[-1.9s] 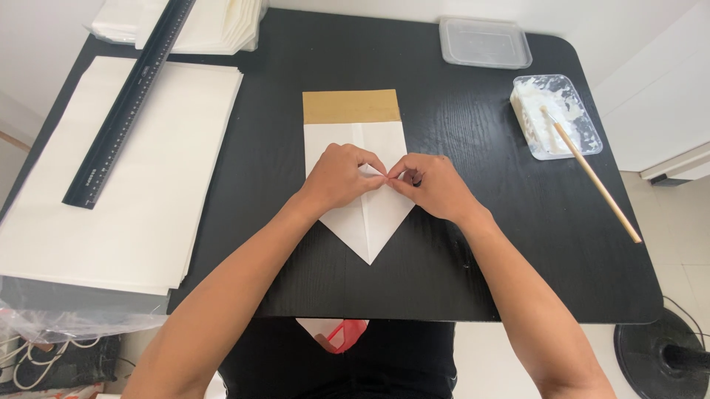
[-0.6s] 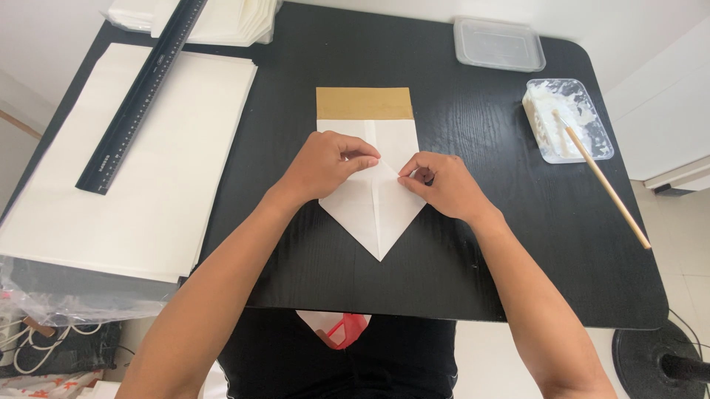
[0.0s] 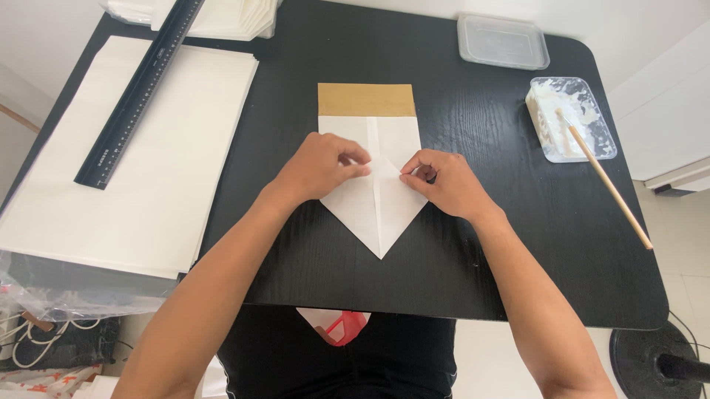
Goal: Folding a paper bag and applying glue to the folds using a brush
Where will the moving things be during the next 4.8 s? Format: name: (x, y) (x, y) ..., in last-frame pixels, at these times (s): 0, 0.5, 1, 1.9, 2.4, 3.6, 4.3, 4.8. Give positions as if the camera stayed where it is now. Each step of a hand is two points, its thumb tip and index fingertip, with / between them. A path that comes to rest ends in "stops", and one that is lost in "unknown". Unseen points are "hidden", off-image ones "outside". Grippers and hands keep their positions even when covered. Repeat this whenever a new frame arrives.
left hand: (366, 170)/(369, 163) (346, 178)/(353, 174) (368, 183)/(375, 164) (391, 170)/(396, 171) (401, 170)/(402, 156) (342, 186)/(352, 186) (347, 191)/(356, 183) (350, 194)/(358, 200)
right hand: (405, 181)/(402, 175) (405, 180)/(399, 175) (406, 180)/(400, 173) (405, 181)/(405, 165) (405, 182)/(406, 167) (402, 186)/(392, 182) (406, 185)/(396, 181) (407, 195)/(391, 197)

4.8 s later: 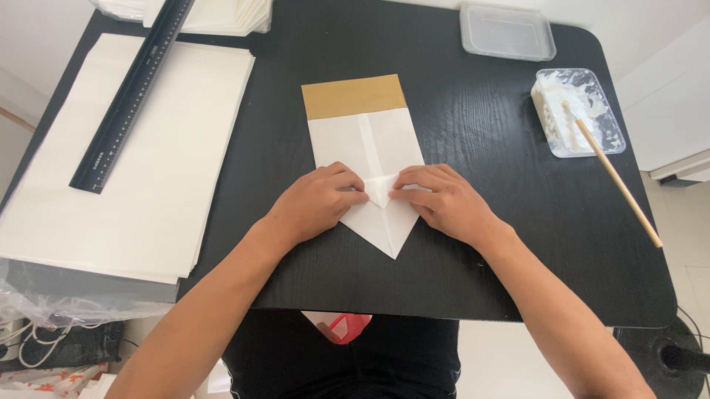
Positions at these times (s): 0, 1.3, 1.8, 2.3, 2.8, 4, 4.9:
wooden glue brush: (611, 173) (611, 173) (611, 173) (611, 173) (611, 173) (611, 173) (690, 108)
left hand: (352, 195)/(360, 200) (353, 196)/(371, 204) (355, 200)/(371, 208) (347, 186)/(353, 196) (365, 204)/(368, 212) (346, 188)/(352, 189) (345, 188)/(355, 185)
right hand: (410, 195)/(394, 197) (407, 200)/(388, 207) (425, 187)/(406, 186) (407, 203)/(392, 214) (407, 204)/(389, 213) (555, 200)/(586, 190) (678, 97)/(643, 120)

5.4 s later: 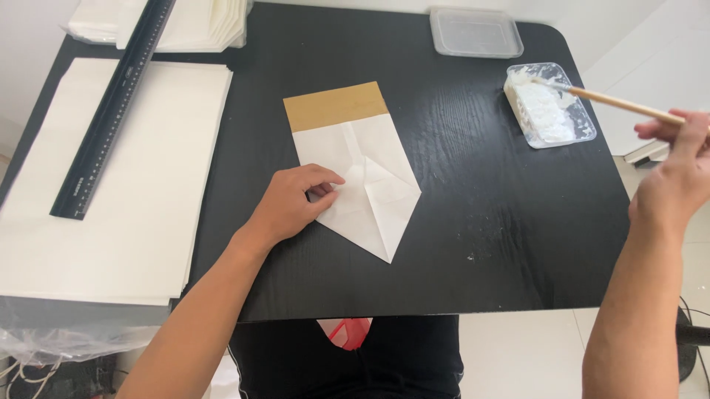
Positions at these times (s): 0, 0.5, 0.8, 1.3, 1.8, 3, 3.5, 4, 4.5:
wooden glue brush: (641, 110) (645, 120) (640, 114) (635, 111) (634, 104) (471, 229) (441, 240) stops
right hand: (705, 118)/(671, 117) (669, 120)/(663, 122) (651, 108)/(642, 116) (655, 105)/(655, 106) (667, 156)/(660, 135) (491, 237)/(486, 232) (452, 245)/(448, 239) stops

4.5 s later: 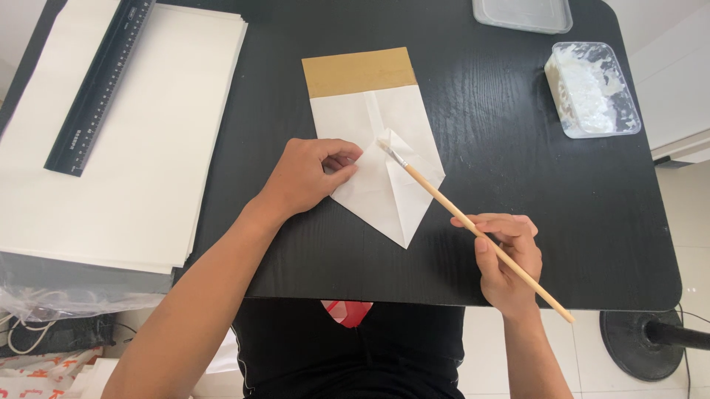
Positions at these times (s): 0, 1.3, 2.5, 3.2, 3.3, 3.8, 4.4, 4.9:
wooden glue brush: (473, 228) (463, 233) (461, 233) (462, 235) (466, 233) (470, 222) (462, 229) (457, 239)
left hand: (352, 168)/(360, 156) (351, 170)/(362, 143) stops
right hand: (480, 232)/(478, 227) (467, 237)/(470, 234) (467, 236)/(468, 233) (467, 236)/(469, 233) (470, 235)/(471, 233) (478, 233)/(477, 228) (468, 235)/(468, 229) (459, 242)/(461, 235)

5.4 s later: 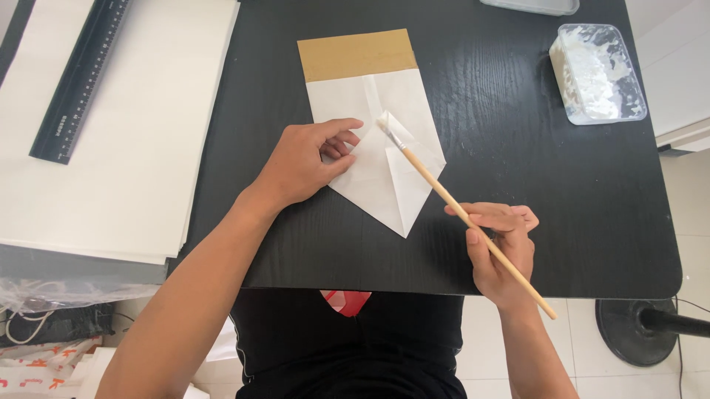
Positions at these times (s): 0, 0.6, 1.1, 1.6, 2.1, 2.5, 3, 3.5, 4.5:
wooden glue brush: (464, 216) (539, 166) (576, 78) (554, 84) (539, 90) (535, 91) (539, 91) (546, 64) (533, 72)
left hand: (347, 159)/(360, 125) (338, 156)/(355, 127) (331, 151)/(350, 128) (331, 150)/(352, 130) (331, 151)/(349, 136) stops
right hand: (472, 226)/(472, 220) (558, 181)/(554, 170) (589, 70)/(568, 75) (535, 83)/(531, 82) (517, 90)/(508, 94) (513, 93)/(506, 95) (513, 93)/(506, 95) (523, 71)/(521, 66) (502, 79)/(498, 83)

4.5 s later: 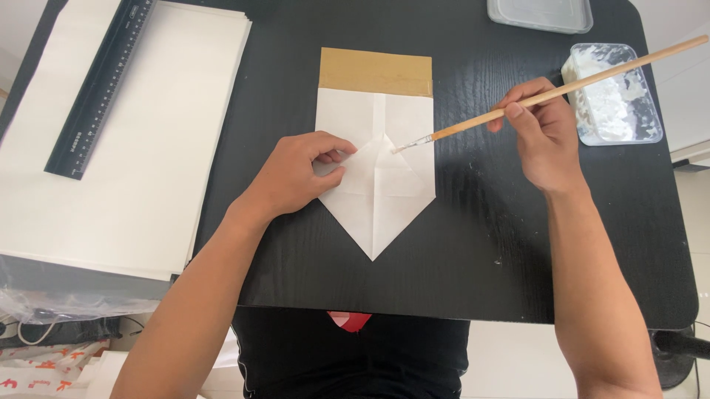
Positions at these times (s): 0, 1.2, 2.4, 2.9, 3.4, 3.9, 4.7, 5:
wooden glue brush: (541, 96) (543, 99) (545, 101) (545, 102) (540, 104) (541, 106) (552, 159) (535, 189)
left hand: (338, 170)/(353, 156) (337, 169)/(354, 157) (337, 170)/(354, 158) (338, 170)/(355, 157) (338, 169)/(353, 157) (338, 170)/(353, 156) (347, 171)/(356, 156) (354, 170)/(358, 158)
right hand: (509, 103)/(506, 106) (509, 106)/(506, 110) (515, 104)/(509, 103) (514, 104)/(510, 104) (508, 108)/(504, 108) (508, 110)/(505, 114) (499, 147)/(502, 150) (475, 162)/(475, 166)

